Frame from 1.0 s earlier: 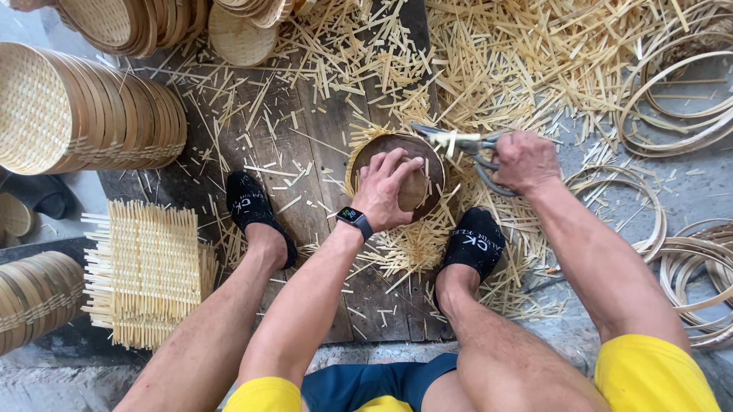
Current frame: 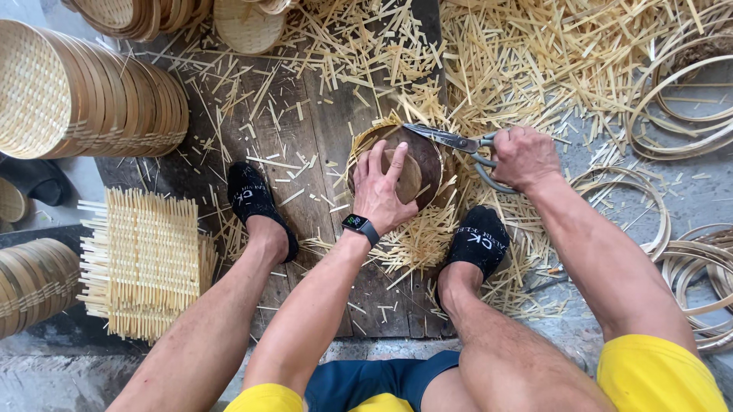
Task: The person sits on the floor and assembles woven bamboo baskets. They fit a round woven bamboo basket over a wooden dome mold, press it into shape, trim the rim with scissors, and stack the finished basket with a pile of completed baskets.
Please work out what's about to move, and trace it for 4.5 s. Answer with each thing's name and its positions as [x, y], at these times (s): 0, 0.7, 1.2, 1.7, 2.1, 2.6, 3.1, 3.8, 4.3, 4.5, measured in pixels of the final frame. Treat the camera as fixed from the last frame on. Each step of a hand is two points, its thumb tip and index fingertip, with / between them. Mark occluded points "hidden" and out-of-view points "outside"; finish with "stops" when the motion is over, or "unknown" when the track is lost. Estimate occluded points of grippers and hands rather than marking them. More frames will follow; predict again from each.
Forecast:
large metal scissors: [470, 147] [460, 146] [462, 146] [471, 150] [467, 150] [543, 114] stops
round dark wooden mold with knob: [397, 169] [401, 173] [397, 172] [397, 174] [396, 179] [407, 187] [418, 190] [417, 180] [412, 167] [427, 167]
round woven bamboo basket: [395, 167] [399, 171] [396, 170] [397, 174] [396, 179] [407, 185] [418, 190] [417, 183] [412, 169] [415, 152]
left hand: [416, 204]/[404, 143] [417, 198]/[391, 139] [399, 210]/[405, 143] [398, 211]/[415, 154] [396, 219]/[428, 170] [402, 135]/[397, 135] [416, 131]/[405, 148] [374, 179]/[375, 179] [385, 198]/[372, 183] [389, 195]/[382, 163]
right hand: [499, 145]/[509, 144] [480, 167]/[500, 141] [483, 154]/[502, 150] [489, 155]/[503, 150] [498, 157]/[507, 159] [455, 177]/[465, 165] [449, 178]/[464, 173] [453, 189]/[451, 190] [448, 188]/[444, 197] [454, 190]/[460, 165]

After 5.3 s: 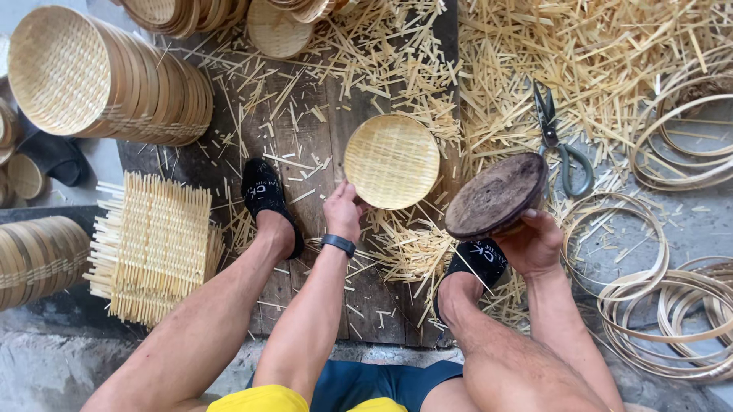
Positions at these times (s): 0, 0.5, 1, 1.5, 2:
round dark wooden mold with knob: [497, 198] [482, 197] [471, 196] [464, 193] [422, 151]
round woven bamboo basket: [392, 161] [380, 144] [39, 36] [58, 40] [62, 47]
left hand: [350, 178]/[352, 169] [353, 191]/[372, 179] [71, 83]/[89, 87] [102, 97]/[111, 89] [205, 223]/[149, 186]
right hand: [527, 213]/[502, 191] [513, 211]/[492, 192] [498, 205]/[480, 183] [493, 197]/[473, 180] [439, 169]/[440, 156]

